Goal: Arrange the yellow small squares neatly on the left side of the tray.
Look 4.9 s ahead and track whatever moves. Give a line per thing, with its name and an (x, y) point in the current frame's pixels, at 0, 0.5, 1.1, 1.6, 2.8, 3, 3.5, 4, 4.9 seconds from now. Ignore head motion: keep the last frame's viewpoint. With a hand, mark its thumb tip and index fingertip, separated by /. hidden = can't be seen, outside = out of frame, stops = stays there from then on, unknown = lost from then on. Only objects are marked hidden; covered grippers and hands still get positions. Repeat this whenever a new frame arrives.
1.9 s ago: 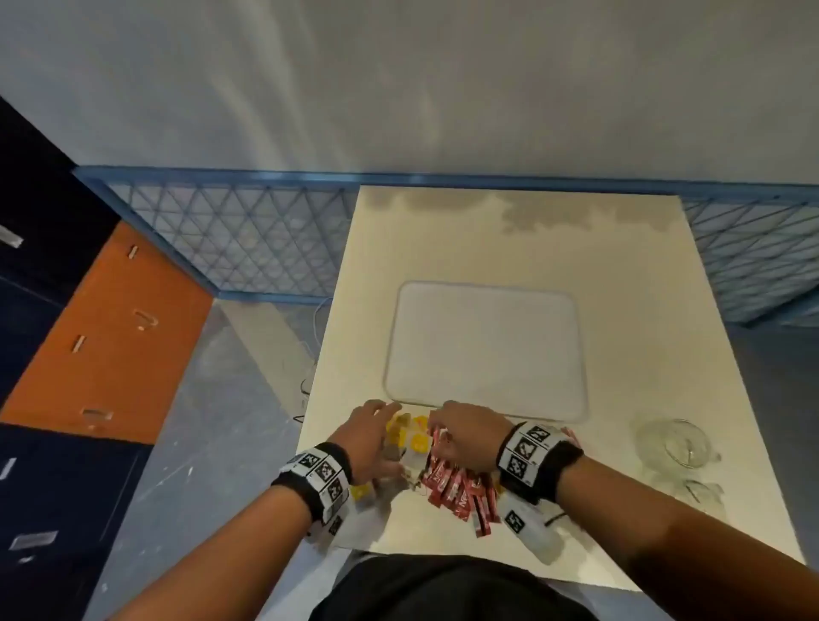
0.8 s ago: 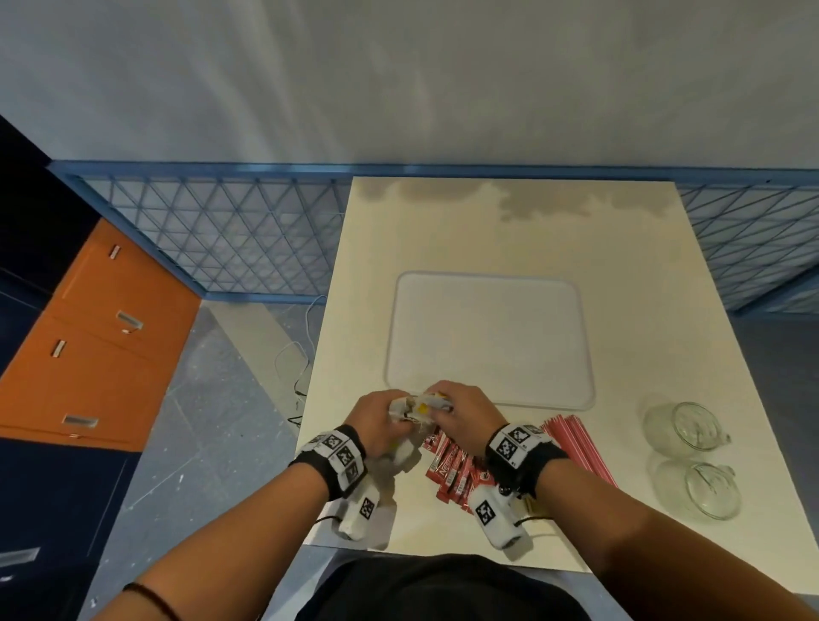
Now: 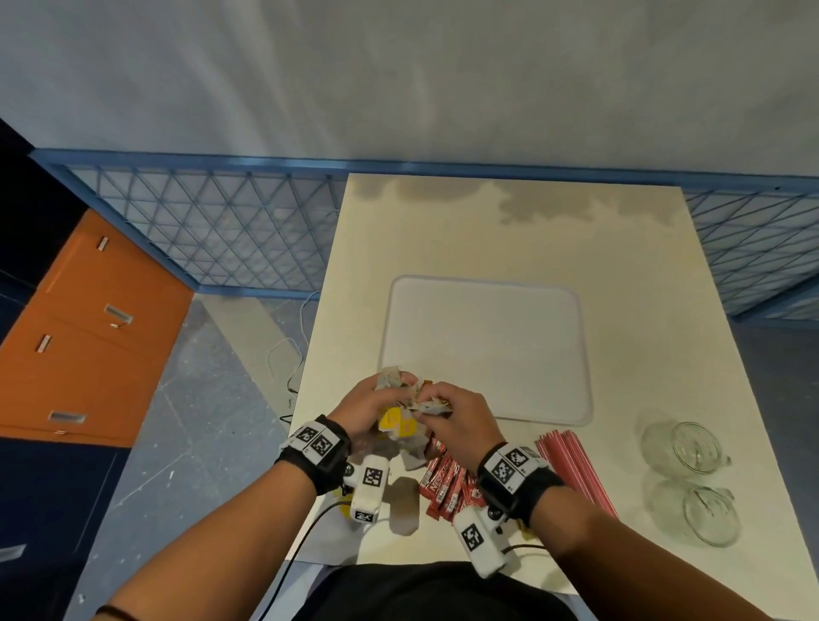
bunch of yellow-tagged tea bags: (399, 407) (396, 387) (407, 334) (396, 316) (376, 312) (384, 310) (404, 314) (407, 315) (393, 316)
yellow-tagged tea bag: hidden hidden (449, 317) (447, 292) (408, 274) (409, 259) stops
left hand: (415, 396)/(418, 384) (413, 384)/(411, 373) (417, 338)/(419, 325) (407, 318)/(407, 306) (386, 307)/(384, 298) (396, 307)/(395, 296) (418, 317)/(412, 301) (423, 308)/(421, 303) (403, 298)/(408, 305)
right hand: (418, 415)/(417, 404) (443, 377)/(440, 382) (435, 332)/(438, 323) (438, 303)/(441, 307) (410, 274)/(420, 288) (405, 268)/(412, 301) (432, 294)/(430, 297) (433, 285)/(426, 291) (441, 270)/(440, 274)

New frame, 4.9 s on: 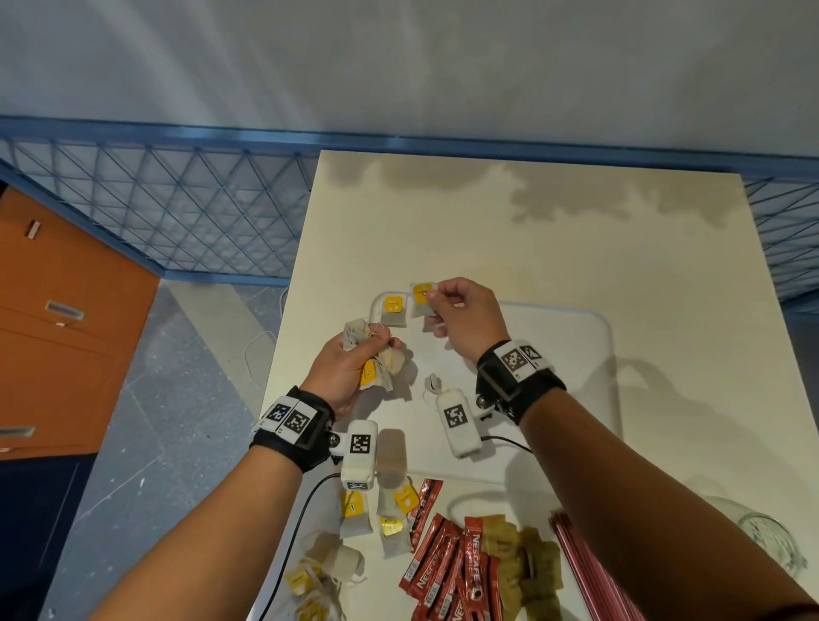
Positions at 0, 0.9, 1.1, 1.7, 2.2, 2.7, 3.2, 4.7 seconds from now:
bunch of yellow-tagged tea bags: (372, 355) (379, 330) (370, 341) (372, 381) (381, 380) (379, 344) (381, 335) (373, 334)
yellow-tagged tea bag: (424, 296) (410, 298) stops
yellow-tagged tea bag: (434, 384) (434, 384) (434, 384) (442, 385) (422, 369) (445, 304) (429, 299) (429, 294)
left hand: (385, 333)/(392, 337) (392, 312)/(397, 315) (384, 328)/(387, 324) (389, 375)/(391, 362) (404, 376)/(409, 358) (397, 332)/(401, 317) (398, 321)/(404, 311) (387, 331)/(393, 319)
right hand: (435, 293)/(435, 297) (414, 288)/(426, 296) (425, 308)/(426, 319) (444, 387)/(446, 376) (426, 376)/(408, 363) (444, 302)/(441, 304) (426, 303)/(447, 288) (401, 365)/(390, 332)

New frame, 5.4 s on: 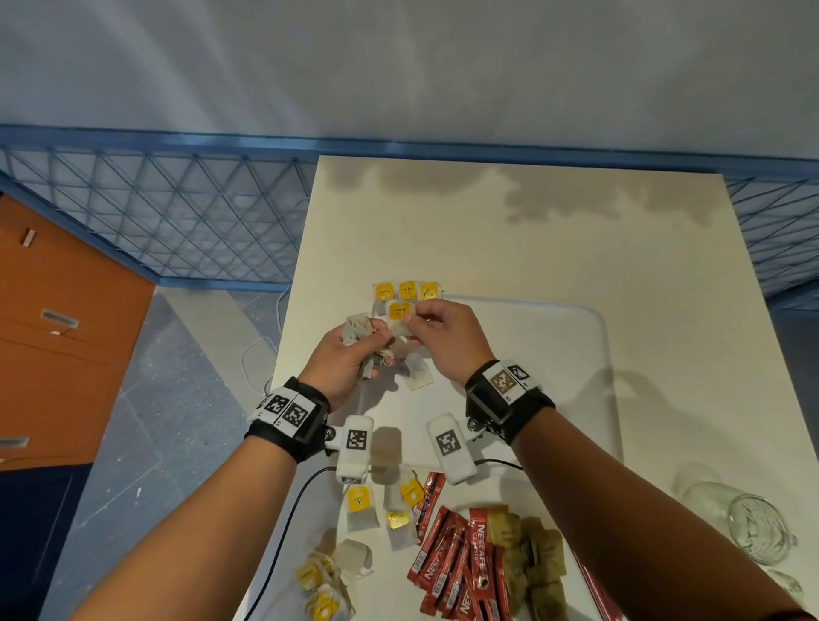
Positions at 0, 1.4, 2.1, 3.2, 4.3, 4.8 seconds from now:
bunch of yellow-tagged tea bags: (365, 341) (350, 348) (375, 347) (372, 336) (374, 339) (381, 334)
yellow-tagged tea bag: (399, 314) (383, 309) stops
yellow-tagged tea bag: (418, 376) (418, 376) (412, 357) (404, 312) stops
left hand: (388, 333)/(388, 328) (371, 343)/(371, 335) (396, 362)/(402, 340) (390, 338)/(393, 337) (388, 321)/(401, 321) (408, 330)/(413, 324)
right hand: (406, 316)/(403, 313) (402, 338)/(399, 338) (412, 348)/(418, 347) (418, 314)/(415, 315) (399, 353)/(396, 342) (425, 326)/(425, 325)

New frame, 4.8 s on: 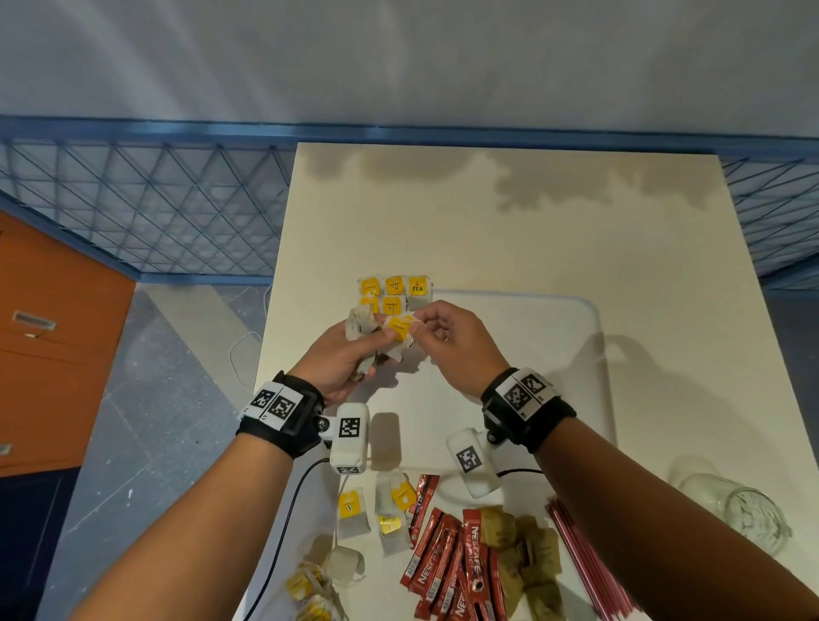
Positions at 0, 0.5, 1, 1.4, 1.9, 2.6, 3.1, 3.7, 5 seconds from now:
bunch of yellow-tagged tea bags: (367, 334) (370, 331) (343, 327) (345, 325) (342, 324) (337, 324) (308, 334) (320, 353) (369, 345)
yellow-tagged tea bag: (402, 328) (424, 318) (438, 306) (415, 309) (415, 311) (410, 306) stops
yellow-tagged tea bag: hidden (397, 332) (365, 322) (369, 319) (368, 319) (369, 316) (374, 310) (364, 328) hidden
left hand: (395, 329)/(401, 322) (388, 336)/(391, 325) (359, 326)/(358, 317) (364, 325)/(361, 313) (361, 324)/(358, 315) (364, 324)/(359, 314) (331, 317)/(334, 321) (309, 317)/(338, 328) (373, 352)/(386, 318)
right hand: (414, 324)/(413, 322) (427, 328)/(428, 311) (437, 306)/(429, 303) (418, 315)/(416, 301) (419, 314)/(428, 300) (386, 321)/(385, 321) (383, 316)/(385, 317) (365, 330)/(379, 342) (417, 317)/(414, 318)

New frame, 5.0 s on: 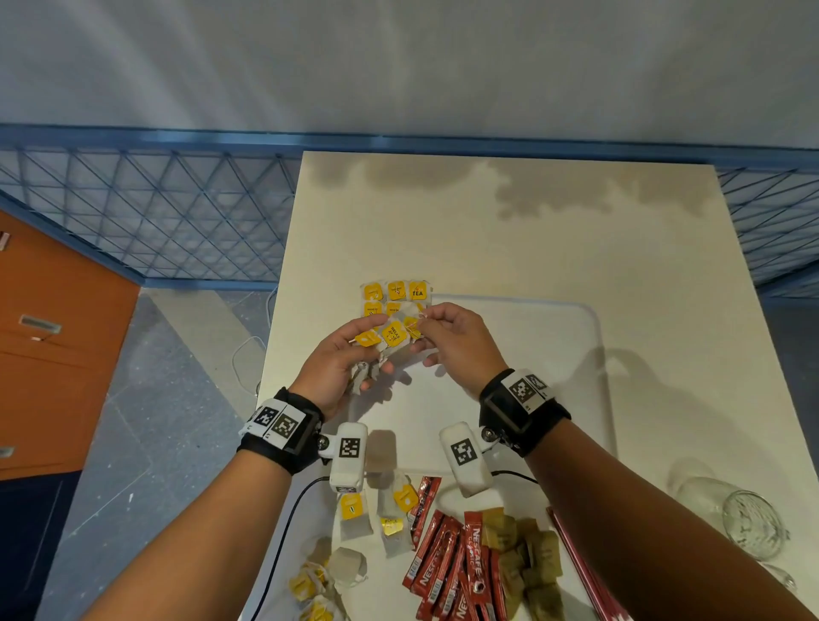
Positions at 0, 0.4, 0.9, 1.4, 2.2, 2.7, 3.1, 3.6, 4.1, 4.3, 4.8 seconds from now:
bunch of yellow-tagged tea bags: (372, 348) (371, 356) (352, 344) (344, 343) (355, 344) (352, 349) (357, 345) (356, 342) (355, 353) (343, 360) (310, 381)
yellow-tagged tea bag: (411, 321) (412, 316) (433, 309) (390, 338) (391, 334) stops
yellow-tagged tea bag: hidden hidden hidden (353, 334) (379, 327) (427, 322) (415, 329) (415, 331) (416, 329) stops
yellow-tagged tea bag: hidden hidden hidden hidden hidden hidden (361, 335) (358, 333) (372, 332) (377, 337) (367, 360)
left hand: (376, 355)/(389, 322) (386, 325)/(395, 327) (360, 332)/(360, 332) (342, 334)/(348, 328) (369, 332)/(374, 332) (351, 333)/(371, 336) (355, 335)/(374, 324) (355, 333)/(354, 319) (365, 339)/(361, 334) (360, 342)/(362, 340) (311, 355)/(324, 348)
right hand: (419, 321)/(417, 322) (407, 322)/(409, 321) (426, 306)/(429, 296) (391, 339)/(391, 334) (381, 327)/(380, 329) (430, 319)/(423, 315) (420, 322)/(416, 319) (412, 319)/(418, 314) (374, 337)/(374, 325) (383, 332)/(382, 330) (370, 352)/(368, 351)

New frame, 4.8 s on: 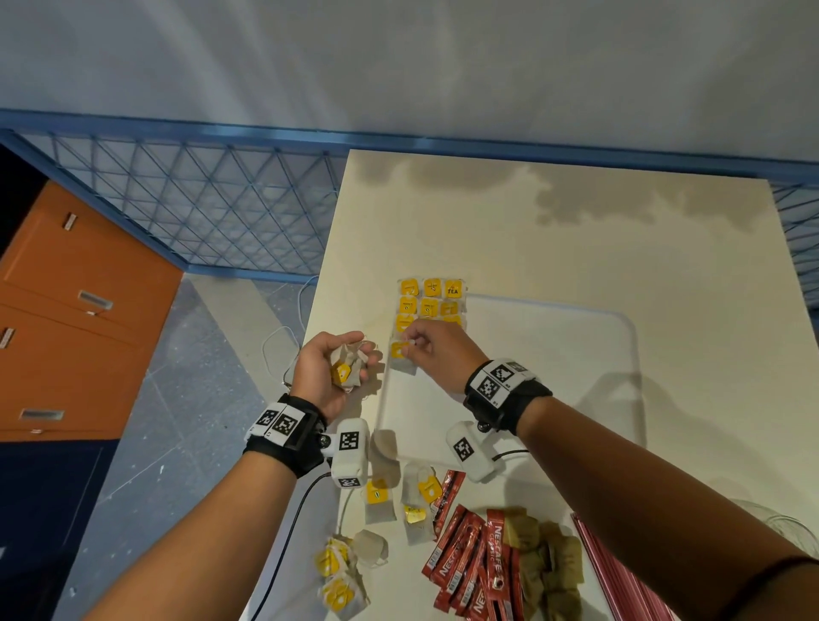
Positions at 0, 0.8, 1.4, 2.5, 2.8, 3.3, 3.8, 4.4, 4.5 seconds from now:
bunch of yellow-tagged tea bags: (347, 368) (370, 368) (385, 384) (380, 365) (385, 363) (412, 380) (414, 389) (401, 382) (401, 383)
yellow-tagged tea bag: hidden hidden (411, 365) (424, 338) stops
yellow-tagged tea bag: hidden hidden hidden hidden hidden (432, 348) (441, 354) (459, 335) (456, 341)
left hand: (350, 343)/(362, 337) (363, 343)/(382, 342) (409, 351)/(416, 359) (383, 334)/(399, 343) (385, 344)/(411, 342) (422, 350)/(431, 363) (424, 361)/(434, 374) (403, 384)/(422, 356) (405, 383)/(418, 355)
right hand: (405, 345)/(402, 343) (388, 348)/(394, 350) (412, 369)/(424, 371) (431, 340)/(433, 347) (430, 335)/(441, 340) (439, 337)/(436, 344) (453, 369)/(428, 332) (461, 337)/(461, 342) (460, 344)/(462, 350)

